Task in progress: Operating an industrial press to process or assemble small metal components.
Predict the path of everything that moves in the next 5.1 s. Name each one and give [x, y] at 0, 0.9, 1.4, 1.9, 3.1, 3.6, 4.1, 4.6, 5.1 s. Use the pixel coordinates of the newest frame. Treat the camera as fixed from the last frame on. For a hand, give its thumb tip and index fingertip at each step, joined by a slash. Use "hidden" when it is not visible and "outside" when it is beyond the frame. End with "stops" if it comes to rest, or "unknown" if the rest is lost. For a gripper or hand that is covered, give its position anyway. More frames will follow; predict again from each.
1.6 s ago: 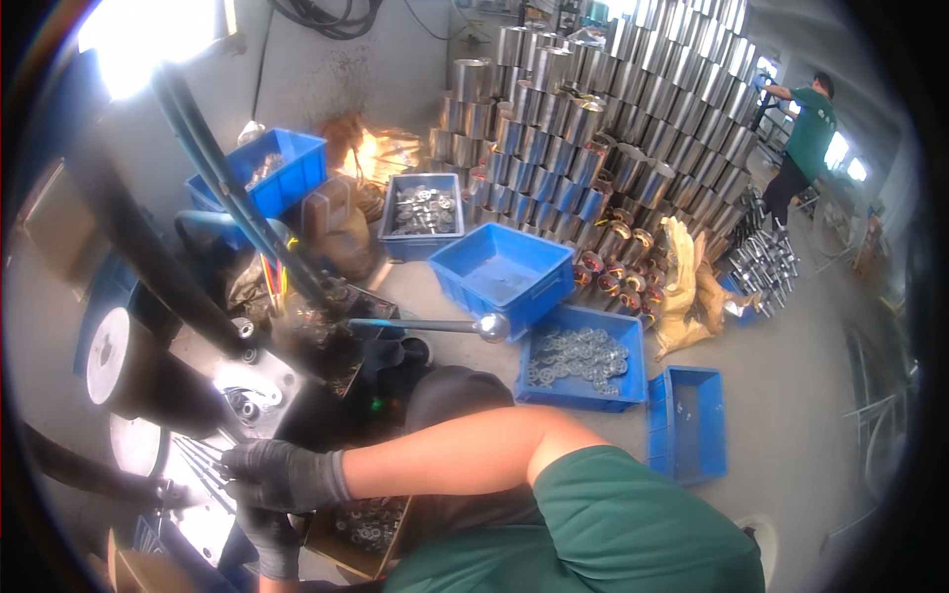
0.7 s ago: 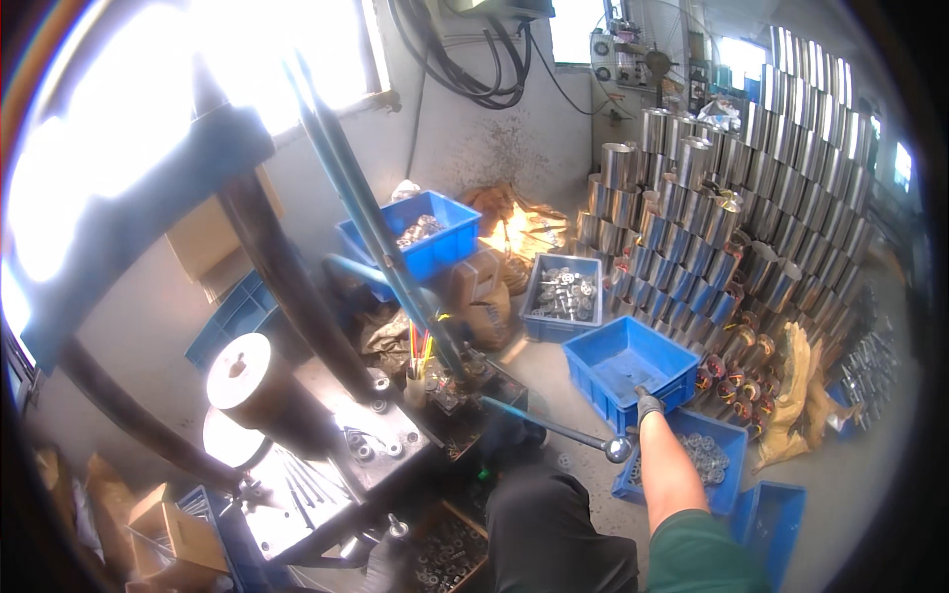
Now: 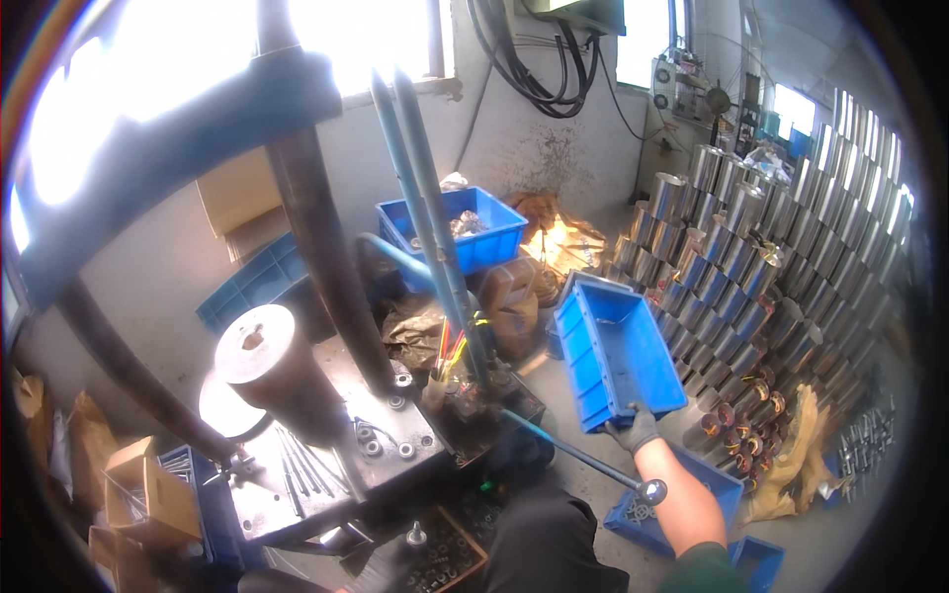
empty blue plastic bin: [617, 353] [581, 277] stops
blue bin of metal rotors: [697, 500] [697, 500] [697, 500] [690, 498] [662, 529] stops
steel shaft with collar: [417, 534] [527, 468] [671, 533] [691, 542] hidden [643, 518] hidden hidden hidden
left hand: [423, 554]/[424, 529] [514, 484]/[512, 467] [401, 551]/[403, 538] [396, 566]/[400, 559] [400, 566]/[393, 555] [397, 568]/[402, 561] [395, 569]/[401, 563] [386, 574]/[389, 569] [393, 579]/[388, 570]
right hand: [629, 401]/[619, 402] [538, 445]/[513, 444] [677, 503]/[672, 507] [685, 549]/[690, 541] [611, 565]/[619, 560] [640, 523]/[643, 514] [633, 509]/[635, 502] stops

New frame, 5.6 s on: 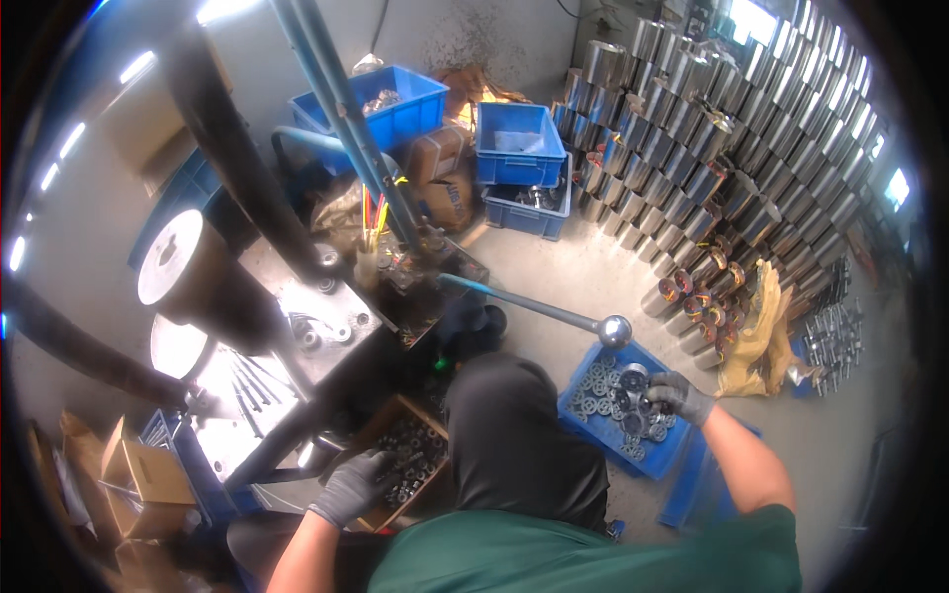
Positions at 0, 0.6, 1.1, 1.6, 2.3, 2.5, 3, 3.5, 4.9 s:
round slotted metal rotor: hidden hidden hidden hidden [244, 472] [279, 473] [259, 476] stops
round slotted metal rotor: hidden hidden hidden hidden [267, 482] [297, 480] [273, 462] stops
round slotted metal rotor: hidden hidden hidden hidden [294, 492] [321, 474] [299, 464] [298, 456] [289, 441]
round slotted metal rotor: hidden hidden hidden [352, 511] [316, 477] [324, 456] [317, 450] [341, 448] [326, 413]
left hand: [392, 476]/[389, 460] [388, 446]/[388, 412] [358, 432]/[357, 421] [313, 430]/[352, 421] [248, 454]/[276, 449] [278, 469]/[298, 451] [272, 459]/[287, 441] [310, 442]/[323, 438] [414, 459]/[415, 442]
right hand: [648, 393]/[639, 396] [404, 464]/[407, 440] [360, 478]/[356, 446] [362, 441]/[346, 446] [334, 474]/[333, 457] [336, 450]/[342, 444] [325, 436]/[324, 439] [341, 445]/[346, 451] [328, 430]/[330, 394]

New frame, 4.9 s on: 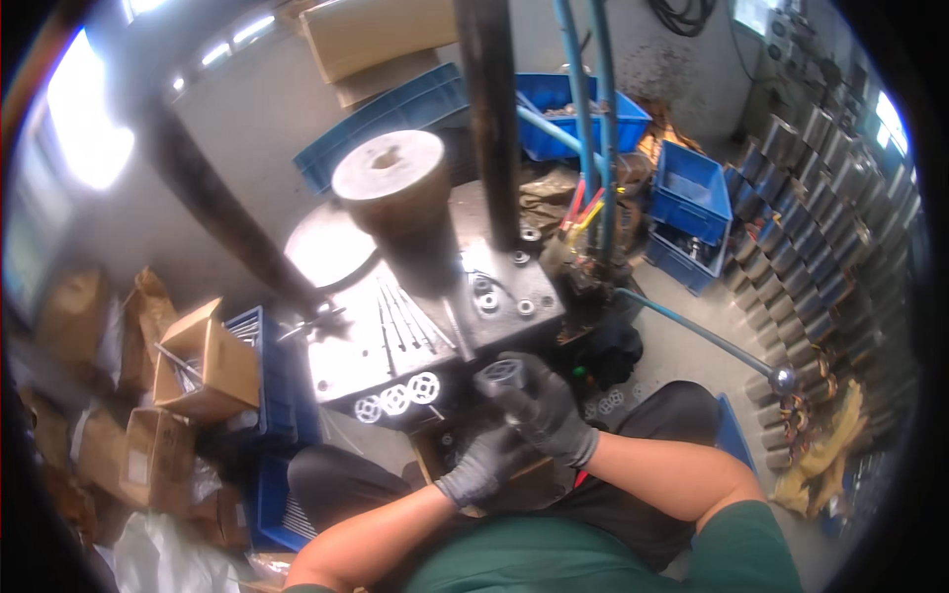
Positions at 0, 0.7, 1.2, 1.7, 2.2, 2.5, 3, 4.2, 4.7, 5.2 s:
press lever with ball knob: [701, 334] [701, 334] [701, 334] [701, 334] [701, 334] [701, 334] [685, 296] [688, 282] [676, 320] [679, 348]
round slotted metal rotor: [501, 375] [513, 333] [347, 188] [386, 146] [393, 156] stops
steel shaft with collar: hidden [509, 398] [519, 379] [539, 368] [536, 371] [522, 377] [388, 225] [379, 128] [382, 131] [387, 122]
steel pressing sleeve tube: [458, 326] [464, 329] [478, 318] [493, 316] [495, 315] [497, 318] [300, 193] [354, 29] [349, 34] [363, 36]
left hand: [532, 448]/[536, 433] [522, 405]/[531, 397] [515, 368]/[510, 348] [530, 359]/[519, 335] [529, 360]/[523, 337] [524, 388]/[520, 354] [391, 220]/[357, 188] [380, 100]/[367, 74] [386, 108]/[370, 82] [391, 112]/[392, 120]
right hand: [491, 392]/[497, 359] [533, 356]/[538, 300] [429, 175]/[438, 136] [438, 133]/[440, 110] [582, 143]/[574, 129] [733, 322]/[723, 307] [767, 232]/[761, 204] [723, 221]/[725, 184] [712, 381]/[712, 343] [704, 438]/[710, 425]

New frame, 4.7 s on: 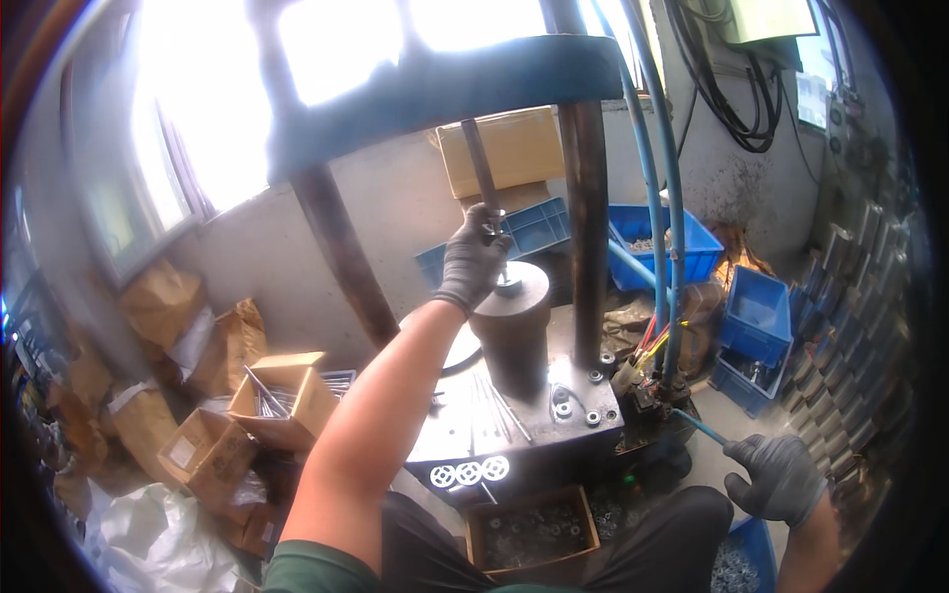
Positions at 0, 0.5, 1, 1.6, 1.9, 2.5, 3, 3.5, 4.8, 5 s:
press lever with ball knob: [712, 433] [715, 459] [713, 460] [712, 456] [720, 392] [714, 460] [713, 458] [711, 453] [712, 428] [716, 382]
steel shaft with collar: [501, 258] [505, 251] [505, 250] [506, 254] [504, 255] [504, 256] [505, 257] [505, 259] [508, 261] [520, 302]
steel pressing sleeve tube: [479, 163] [488, 167] [494, 170] [495, 178] [495, 177] [494, 174] [495, 179] [498, 183] [501, 191] [497, 193]
left hand: [506, 240]/[496, 215] [510, 243]/[509, 249] [513, 243]/[511, 246] [514, 245]/[514, 242] stops
right hand: [730, 481]/[736, 450] [721, 534]/[729, 524] [723, 533]/[734, 530] [731, 525]/[734, 513] [780, 312]/[774, 293] [728, 537]/[727, 527] [731, 530]/[729, 518] [737, 520]/[734, 507] [774, 408]/[766, 394] [760, 290]/[755, 282]

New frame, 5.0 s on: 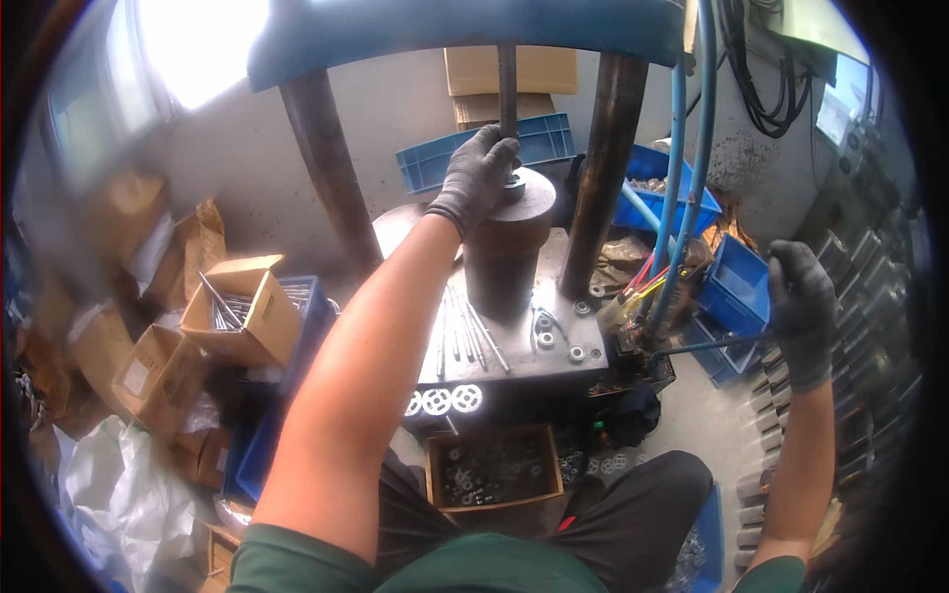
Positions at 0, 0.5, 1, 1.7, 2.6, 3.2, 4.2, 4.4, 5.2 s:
press lever with ball knob: [719, 344] [721, 332] [717, 374] [708, 387] [720, 408] stops
round slotted metal rotor: [512, 187] [533, 330] [543, 439] [463, 370] [379, 311] stops
steel shaft with collar: [520, 213] [535, 334] [542, 426] [446, 348] [370, 310] stops
steel pressing sleeve tube: [507, 92] [549, 247] [528, 354] [519, 351] stops
left hand: [514, 142]/[518, 140] [542, 224]/[542, 199] [534, 381]/[548, 399] [442, 334]/[453, 339] [439, 326]/[431, 322] [431, 334]/[443, 337] [543, 410]/[553, 405] [546, 411]/[552, 404] [537, 422]/[544, 409]
right hand: [781, 263]/[778, 253] [757, 247]/[759, 246] [771, 347]/[772, 339] [762, 378]/[761, 370] [608, 382]/[605, 367] [584, 341]/[586, 339] [578, 337]/[560, 340] [580, 334]/[557, 338] [562, 363]/[546, 366]

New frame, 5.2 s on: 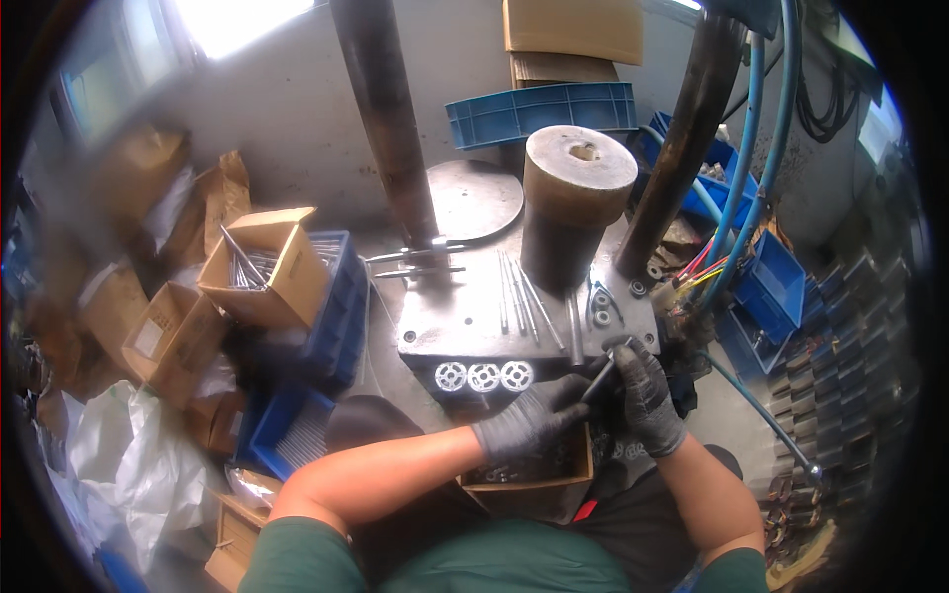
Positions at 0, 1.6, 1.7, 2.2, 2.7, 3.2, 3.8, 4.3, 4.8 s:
round slotted metal rotor: [516, 375] [519, 374] [515, 374] [518, 373] [549, 388] [587, 377] [660, 210] [608, 143] [597, 144]
steel shaft: [602, 377] hidden hidden hidden hidden hidden [591, 416] [595, 405] [594, 404]
left hand: [591, 408]/[595, 393] [517, 359]/[521, 368] [518, 355]/[526, 361] [515, 355]/[529, 363] [505, 361]/[517, 372] [596, 436]/[604, 414] [597, 444]/[601, 445] [601, 413]/[610, 414] [603, 405]/[607, 382]
right hand: [624, 348]/[605, 349] [536, 363]/[538, 352] [530, 374]/[532, 360] [529, 376]/[531, 365] [541, 412]/[554, 361] [572, 404]/[589, 361] [650, 239]/[661, 186] [595, 147]/[590, 123] [594, 155]/[588, 131]

